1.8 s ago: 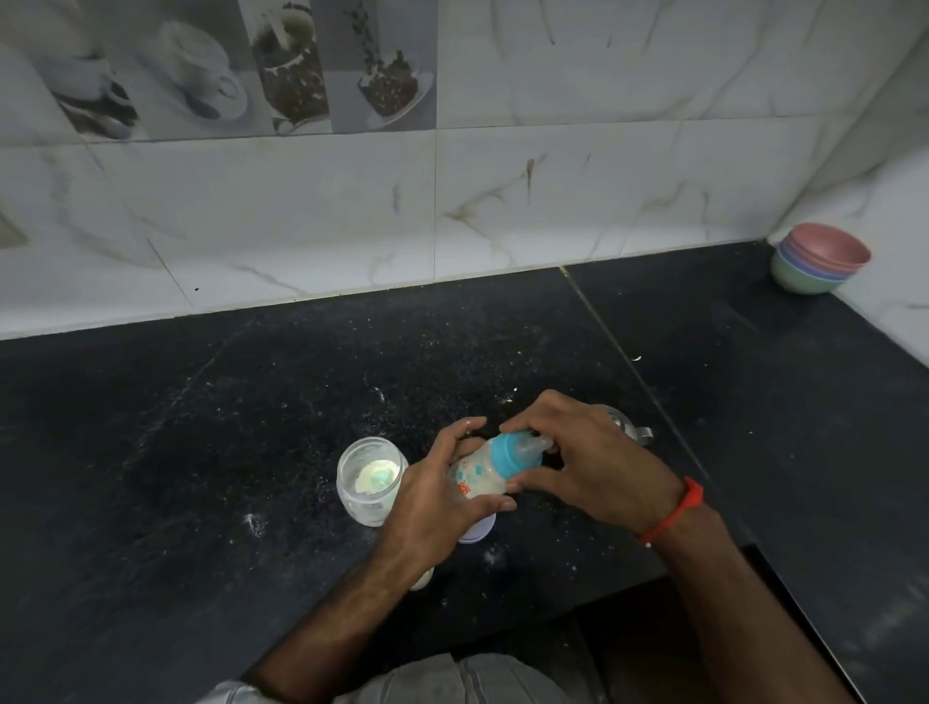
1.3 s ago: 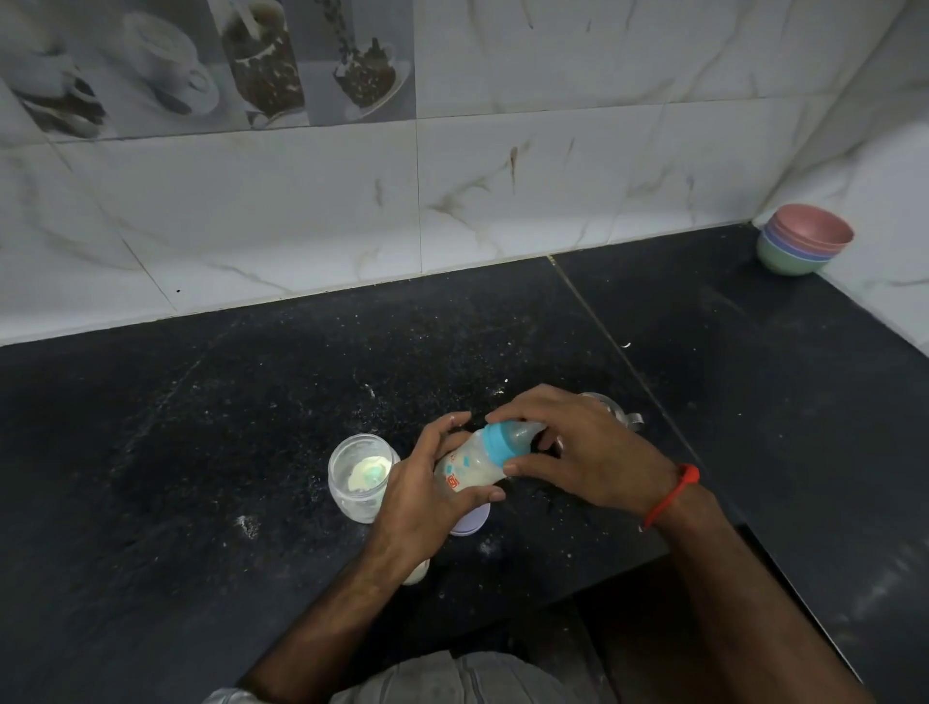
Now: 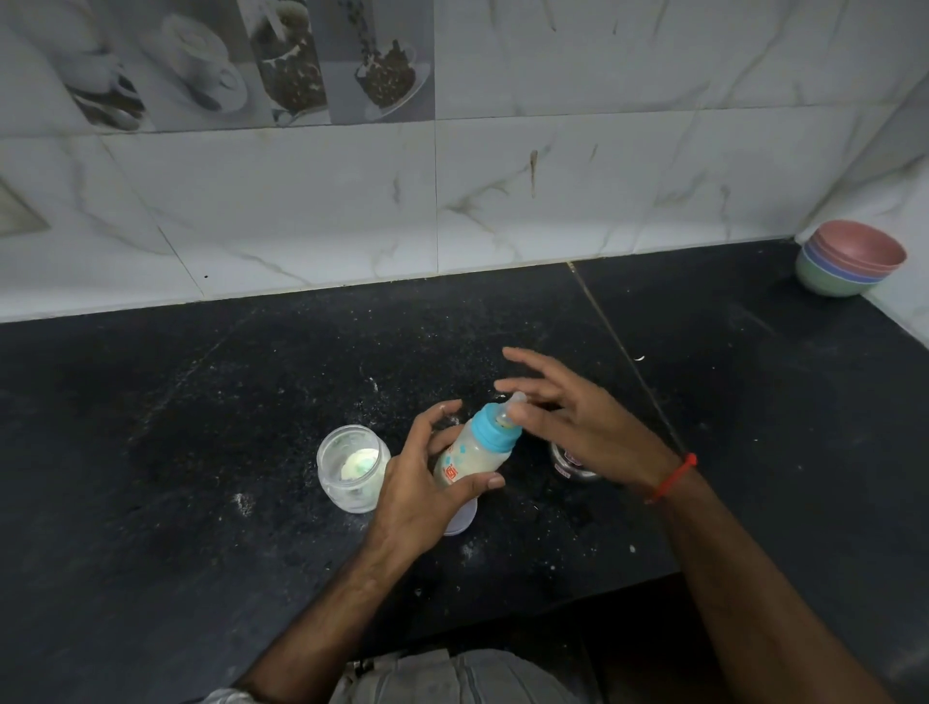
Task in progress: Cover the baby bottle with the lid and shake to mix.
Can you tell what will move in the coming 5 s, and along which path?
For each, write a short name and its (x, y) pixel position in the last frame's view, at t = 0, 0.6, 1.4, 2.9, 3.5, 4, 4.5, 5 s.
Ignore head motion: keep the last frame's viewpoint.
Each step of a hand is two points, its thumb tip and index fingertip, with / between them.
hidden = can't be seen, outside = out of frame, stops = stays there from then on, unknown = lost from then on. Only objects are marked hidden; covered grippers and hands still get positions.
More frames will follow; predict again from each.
baby bottle with blue collar: (478, 446) (487, 455) (505, 442) (502, 447) (514, 436) (605, 372) (625, 341) (605, 326)
left hand: (506, 480)/(458, 404) (507, 488)/(456, 399) (515, 471)/(459, 380) (222, 493)/(215, 481) (229, 458)/(223, 514) (248, 430)/(261, 428) (317, 382)/(300, 339) (316, 389)/(308, 351)
right hand: (506, 403)/(500, 358) (500, 469)/(511, 394) (501, 414)/(503, 407) (469, 448)/(494, 361) (483, 438)/(527, 347) (636, 330)/(600, 328) (667, 327)/(620, 311) (653, 307)/(603, 294)

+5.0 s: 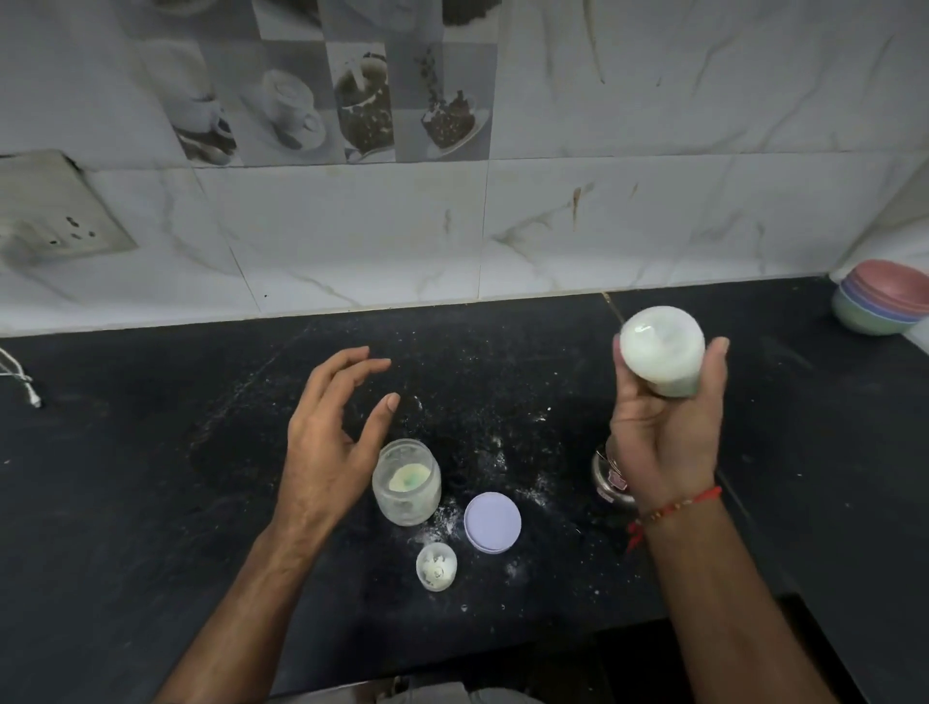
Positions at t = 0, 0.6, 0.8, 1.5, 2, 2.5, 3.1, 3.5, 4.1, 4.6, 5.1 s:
baby bottle with blue collar: (663, 351) (641, 376) (487, 446) (485, 442) (604, 418) (677, 445) (684, 454) (616, 496) (630, 470) (789, 404) (804, 487)
left hand: (390, 401)/(385, 365) (362, 396)/(362, 367) (365, 394)/(365, 366) (388, 401)/(389, 370) (463, 383)/(460, 356) (542, 366)/(532, 338) (523, 369)/(516, 342) (506, 367)/(503, 341) (493, 378)/(491, 351) (499, 383)/(497, 356) (514, 396)/(512, 369)
right hand: (714, 335)/(660, 322) (671, 362)/(643, 346) (463, 431)/(509, 358) (468, 429)/(519, 361) (607, 380)/(657, 330) (658, 426)/(689, 354) (649, 444)/(696, 356) (579, 500)/(596, 408) (625, 435)/(684, 357) (854, 404)/(779, 365) (736, 463)/(846, 440)

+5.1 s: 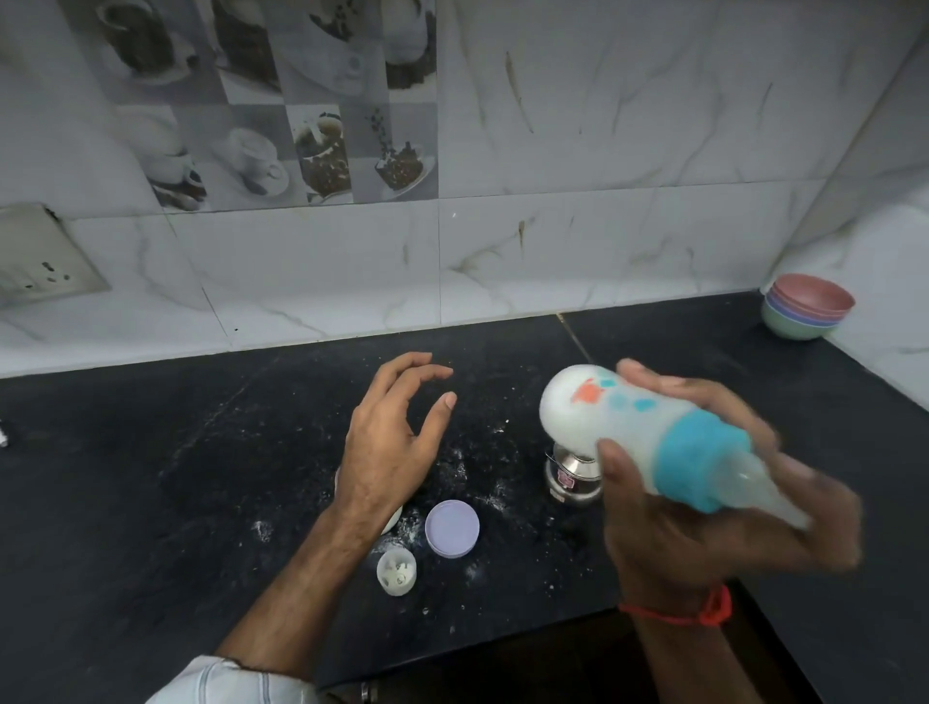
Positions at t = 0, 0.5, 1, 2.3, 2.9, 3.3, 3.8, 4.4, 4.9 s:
baby bottle with blue collar: (653, 437) (594, 436) (568, 449) (549, 458) (560, 475) (557, 458) (555, 451) (593, 436) (557, 476)
left hand: (449, 395)/(447, 372) (458, 396)/(457, 373) (471, 396)/(469, 374) (466, 394)/(469, 377) (457, 391)/(459, 374) (465, 392)/(467, 375) (466, 401)/(466, 382) (467, 404)/(470, 386) (480, 406)/(481, 388)
right hand: (592, 418)/(691, 401) (545, 434)/(628, 398) (535, 438)/(604, 389) (521, 439)/(561, 395) (526, 463)/(577, 402) (523, 456)/(585, 387) (522, 441)/(592, 382) (559, 434)/(633, 395) (523, 462)/(557, 410)

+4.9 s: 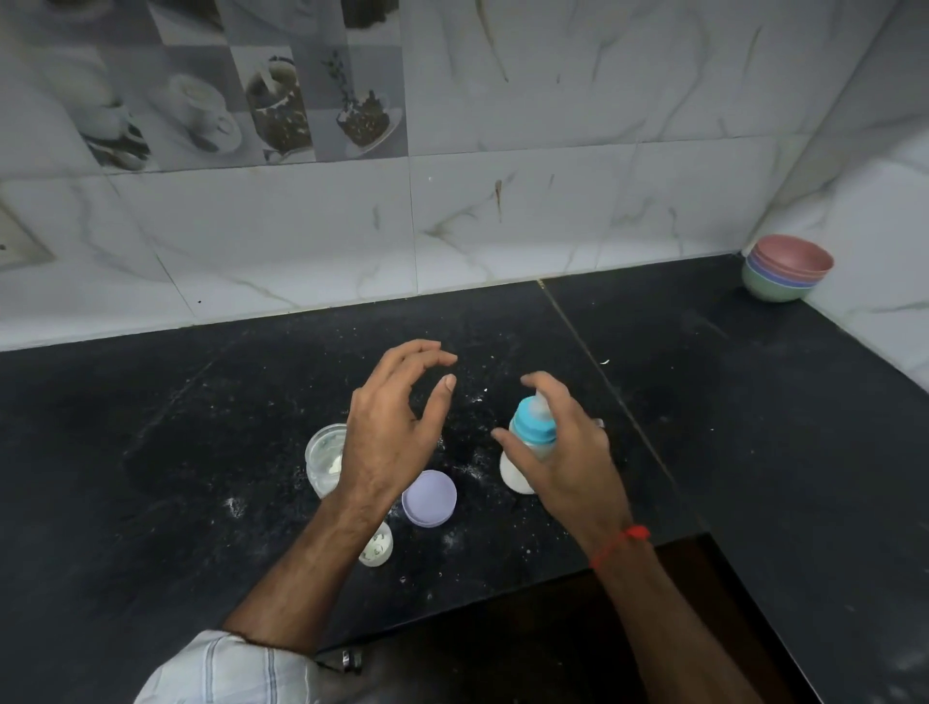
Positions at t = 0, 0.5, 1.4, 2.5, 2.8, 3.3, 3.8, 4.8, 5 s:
baby bottle with blue collar: (528, 446) (574, 403) (521, 430) (519, 449) (527, 441) (530, 411) (549, 354) (566, 368) (566, 368)
left hand: (448, 376)/(450, 357) (443, 380)/(444, 363) (443, 406)/(450, 393) (436, 416)/(442, 411) (439, 411)/(446, 405) (484, 412)/(492, 403) (504, 379)/(502, 350) (530, 405)/(517, 357) (527, 395)/(500, 349)
right hand: (494, 432)/(528, 378) (544, 401)/(624, 353) (492, 412)/(527, 351) (490, 435)/(513, 378) (501, 419)/(524, 364) (550, 376)/(576, 338) (597, 341)/(645, 258) (606, 335)/(660, 251) (564, 383)/(650, 263)

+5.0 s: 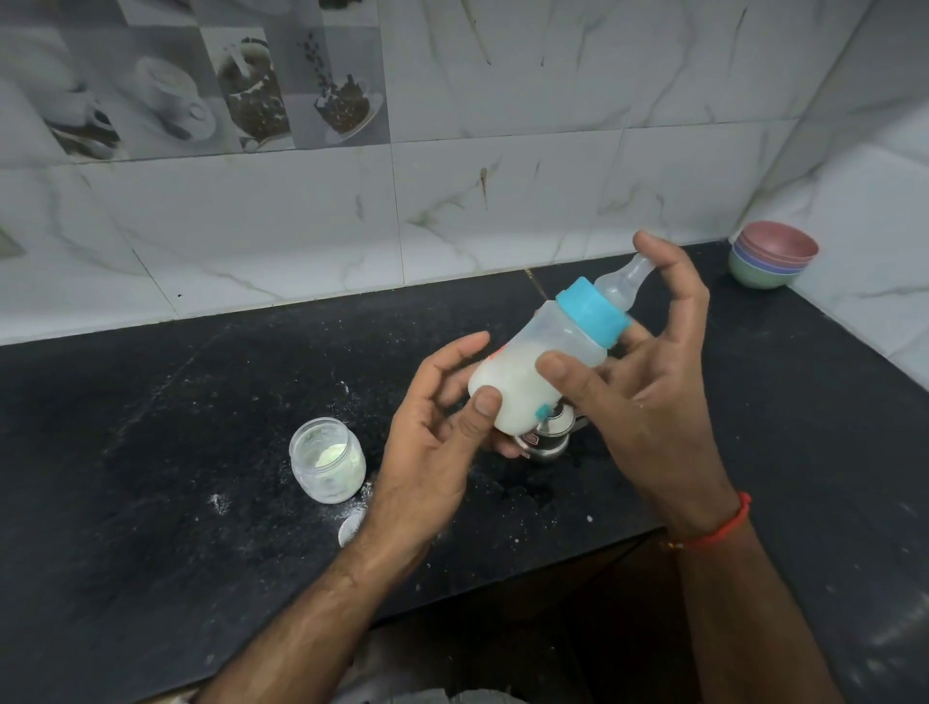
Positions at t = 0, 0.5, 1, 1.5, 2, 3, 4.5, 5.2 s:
baby bottle with blue collar: (546, 356) (548, 375) (537, 366) (529, 381) (518, 395) (570, 321) (570, 358) (580, 338)
left hand: (505, 383)/(481, 337) (422, 366)/(422, 337) (439, 372)/(436, 343) (444, 371)/(442, 341) (447, 368)/(449, 340) (530, 387)/(487, 331) (421, 365)/(415, 330) (414, 366)/(416, 334)
right hand: (544, 371)/(630, 247) (517, 396)/(626, 311) (513, 382)/(585, 302) (500, 401)/(583, 316) (498, 392)/(550, 316) (584, 321)/(683, 193) (520, 397)/(651, 308) (533, 374)/(653, 279)

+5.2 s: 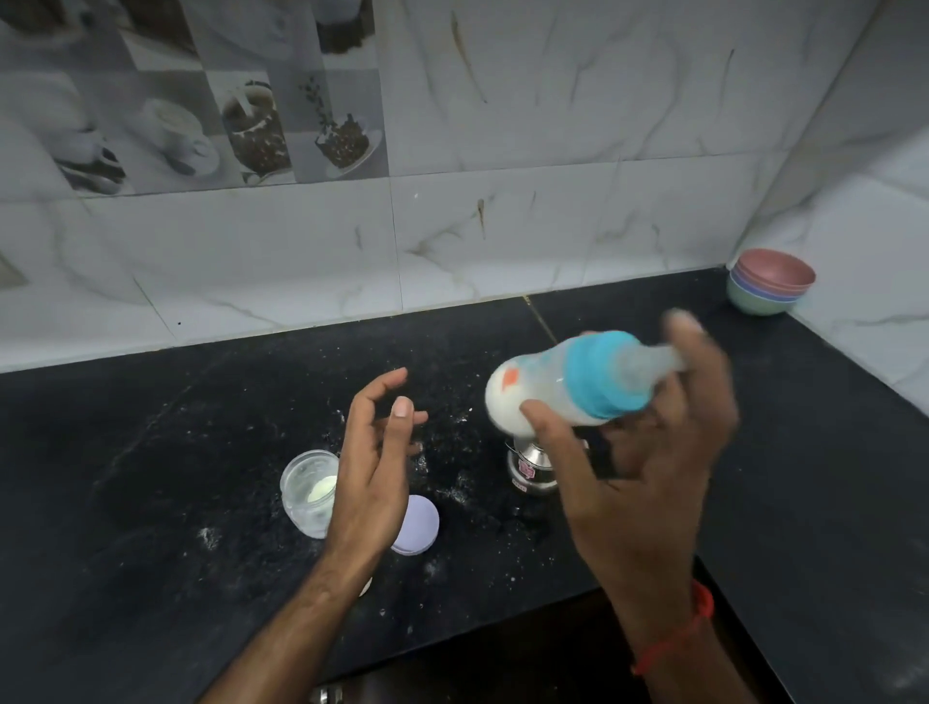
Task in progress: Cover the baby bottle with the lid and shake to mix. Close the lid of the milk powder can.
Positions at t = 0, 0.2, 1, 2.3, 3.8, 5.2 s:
baby bottle with blue collar: (566, 383) (526, 417) (576, 390) (508, 471) (484, 375) (444, 403)
round lavender lid: (417, 524) (417, 524) (417, 524) (417, 524) (417, 524) (389, 518)
left hand: (403, 404)/(406, 371) (406, 402)/(409, 369) (396, 401)/(403, 371) (418, 413)/(424, 389) (458, 423)/(444, 369) (351, 508)/(304, 455)
right hand: (521, 417)/(637, 328) (498, 431)/(551, 331) (528, 423)/(656, 352) (492, 468)/(529, 395) (491, 384)/(526, 289) (405, 548)/(383, 494)

